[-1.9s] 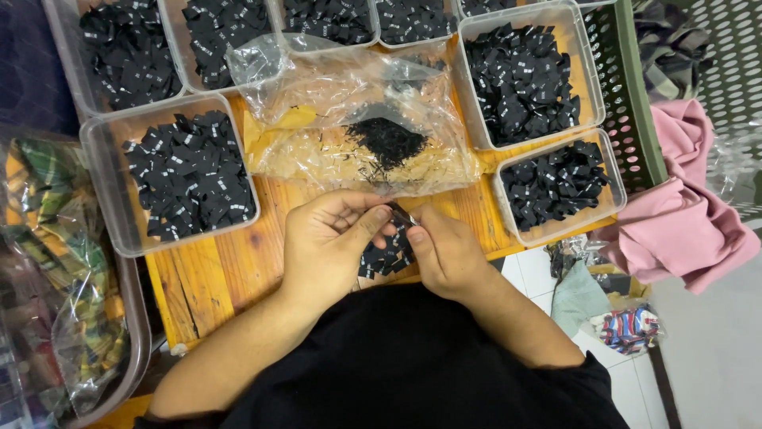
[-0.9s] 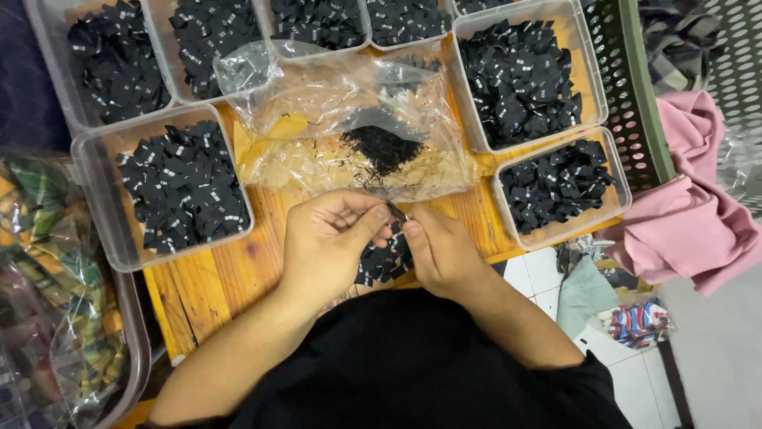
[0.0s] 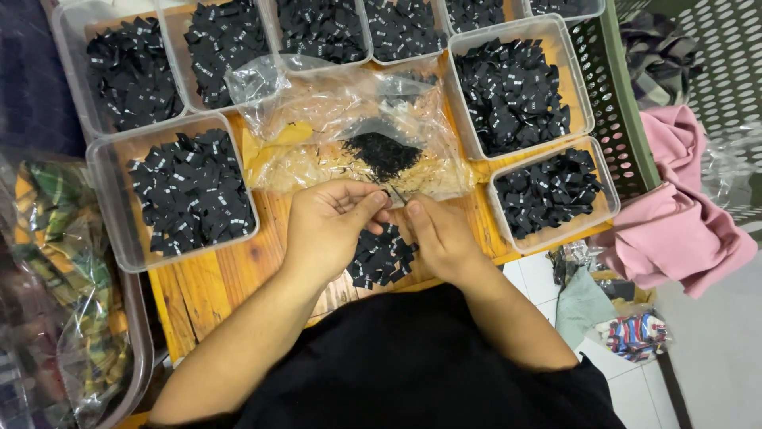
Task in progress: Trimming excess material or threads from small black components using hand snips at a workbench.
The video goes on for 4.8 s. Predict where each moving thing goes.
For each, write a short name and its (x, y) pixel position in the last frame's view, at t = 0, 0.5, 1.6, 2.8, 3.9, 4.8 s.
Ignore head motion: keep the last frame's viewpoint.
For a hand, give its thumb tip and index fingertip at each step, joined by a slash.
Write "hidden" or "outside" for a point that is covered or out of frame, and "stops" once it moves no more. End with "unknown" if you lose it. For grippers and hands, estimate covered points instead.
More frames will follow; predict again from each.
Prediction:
pink-handled thread snips: (406, 204) (428, 213) (437, 215) (409, 214) (402, 211) (397, 199)
left hand: (381, 196)/(384, 189) (392, 199)/(390, 184) (396, 210)/(399, 193) (370, 195)/(361, 174) (379, 202)/(361, 175) (371, 185)/(358, 163)
right hand: (415, 200)/(412, 232) (392, 211)/(393, 194) (397, 207)/(401, 194) (420, 215)/(400, 228) (408, 214)/(402, 231) (406, 196)/(399, 229)

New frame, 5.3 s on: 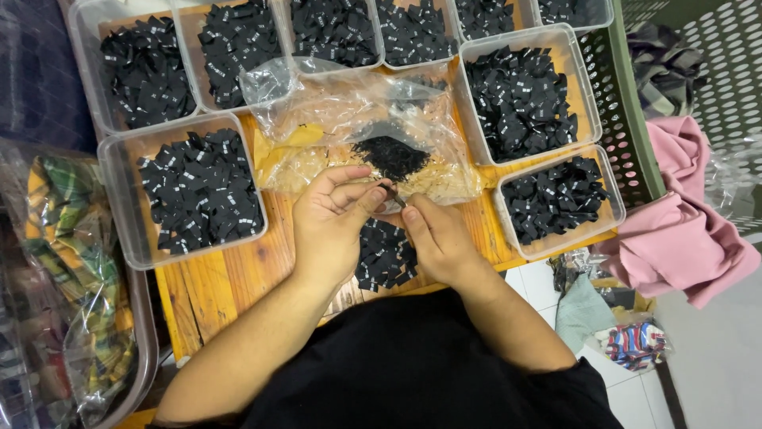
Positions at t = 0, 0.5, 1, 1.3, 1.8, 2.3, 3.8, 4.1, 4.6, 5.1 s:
pink-handled thread snips: (405, 206) (403, 204) (407, 200) (406, 205) (402, 202) (415, 196) (460, 214) (549, 212) (545, 219) (425, 241)
small black fabric label: (388, 191) (389, 190) (385, 187) (388, 188) (388, 194) (381, 188) (424, 200) (529, 191) hidden hidden
left hand: (381, 189)/(368, 167) (385, 191)/(371, 170) (380, 189)/(367, 168) (382, 193)/(369, 170) (384, 198)/(373, 173) (371, 189)/(370, 168) (362, 212)/(367, 201) (349, 248)/(353, 237) (347, 247)/(352, 234) (360, 258)/(359, 246)
right hand: (412, 205)/(405, 228) (412, 202)/(403, 224) (418, 198)/(409, 229) (413, 204)/(410, 231) (407, 201)/(404, 224) (414, 200)/(409, 205) (432, 208)/(431, 196) (531, 200)/(530, 195) (526, 205)/(526, 187) (396, 246)/(396, 225)

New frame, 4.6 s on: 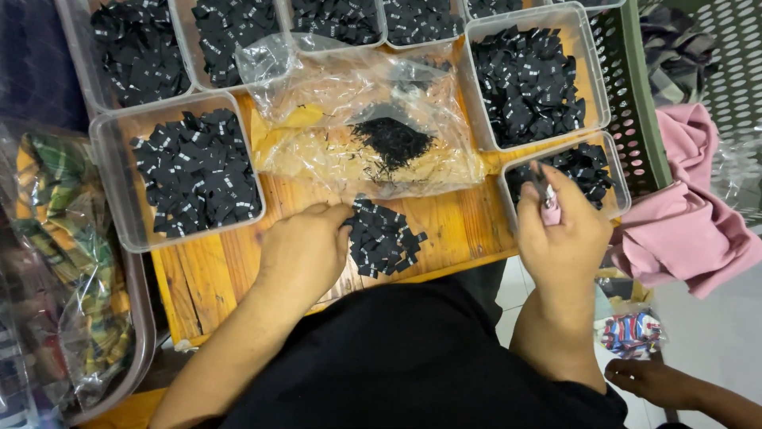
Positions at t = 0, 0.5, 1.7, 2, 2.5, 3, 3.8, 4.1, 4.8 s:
pink-handled thread snips: (549, 204) (425, 226) (423, 221) (424, 221) (441, 210) (448, 202) (443, 202) (422, 213) (407, 206)
small black fabric label: hidden (361, 234) (368, 234) (382, 218) (381, 194) (397, 206) (398, 192) (396, 197) (391, 191)
left hand: (346, 231)/(350, 218) (359, 242)/(358, 229) (363, 240)/(370, 230) (377, 233)/(376, 208) (383, 205)/(379, 192) (392, 218)/(395, 201) (393, 198)/(395, 182) (392, 202)/(395, 190) (390, 197)/(392, 191)
right hand: (529, 189)/(530, 170) (396, 230)/(395, 209) (392, 224)/(389, 218) (391, 227)/(390, 220) (402, 206)/(400, 193) (412, 203)/(407, 193) (411, 194)/(406, 186) (435, 204)/(406, 223) (417, 205)/(405, 221)

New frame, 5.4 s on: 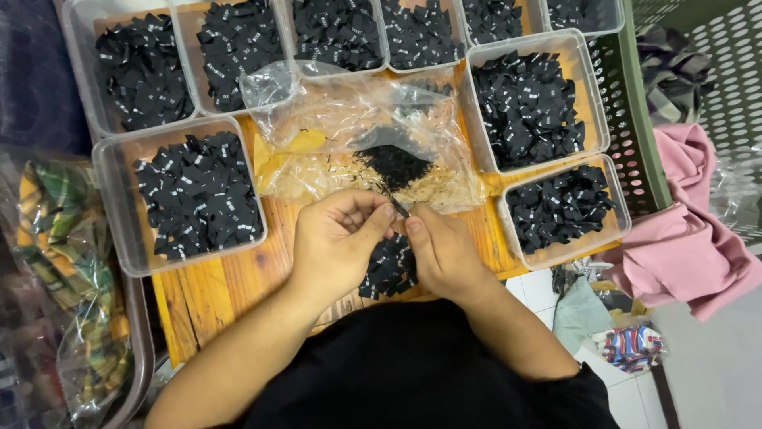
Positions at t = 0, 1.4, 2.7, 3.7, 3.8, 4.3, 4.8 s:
pink-handled thread snips: (406, 216) (440, 219) (438, 212) (400, 222) (401, 220) (397, 211) (397, 214)
left hand: (392, 206)/(397, 203) (386, 206)/(384, 189) (388, 217)/(389, 199) (382, 213)/(371, 184) (382, 213)/(371, 184) (381, 204)/(370, 177) (379, 201)/(366, 173)
right hand: (416, 215)/(407, 238) (411, 216)/(409, 207) (426, 215)/(411, 210) (410, 223)/(394, 236) (410, 222)/(393, 235) (409, 212)/(396, 231) (410, 214)/(394, 229)

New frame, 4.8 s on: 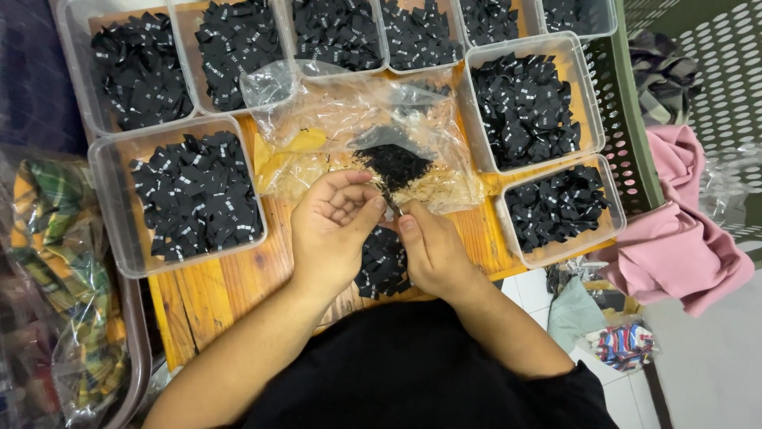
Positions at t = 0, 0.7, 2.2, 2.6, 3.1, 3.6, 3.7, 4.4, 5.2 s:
pink-handled thread snips: (398, 213) (397, 212) (398, 212) (399, 213) (413, 208) (443, 209) (443, 209) (428, 223) (429, 236)
small black fabric label: (385, 197) (384, 198) (384, 198) (385, 198) (388, 197) (358, 206) (336, 210) hidden hidden
left hand: (380, 200)/(367, 173) (381, 201)/(368, 175) (382, 201)/(369, 177) (382, 203)/(371, 177) (380, 200)/(370, 179) (347, 211)/(339, 185) (326, 216)/(311, 186) (359, 251)/(363, 247) (375, 251)/(381, 263)
right hand: (411, 214)/(395, 229) (409, 212)/(396, 232) (409, 212)/(397, 229) (409, 213)/(398, 232) (427, 207)/(414, 236) (454, 203)/(435, 233) (454, 204)/(437, 235) (440, 214)/(425, 245) (413, 232)/(399, 234)

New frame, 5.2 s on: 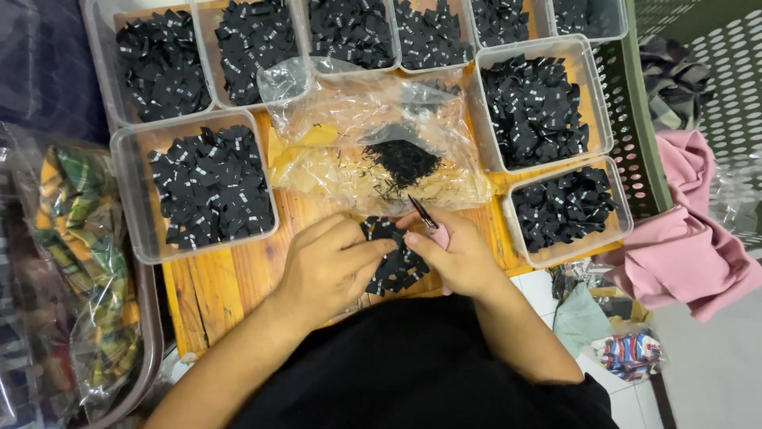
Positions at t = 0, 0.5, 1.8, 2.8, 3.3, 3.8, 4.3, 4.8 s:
pink-handled thread snips: (436, 230) (448, 230) (423, 235) (419, 228) (424, 210) (428, 213) (426, 213) (415, 217)
small black fabric label: (399, 238) (405, 235) (403, 228) (404, 218) (395, 197) stops
left hand: (382, 241)/(388, 253) (410, 248)/(401, 215) (398, 230)/(402, 221) (398, 219)/(402, 213) (391, 202)/(394, 188) (388, 202)/(386, 178) (389, 207)/(393, 191) (387, 204)/(393, 187)
right hand: (420, 225)/(406, 227) (414, 222)/(411, 214) (422, 245)/(418, 238) (420, 234)/(420, 242) (436, 206)/(428, 232) (434, 214)/(424, 232) (439, 210)/(421, 235) (427, 215)/(413, 229)

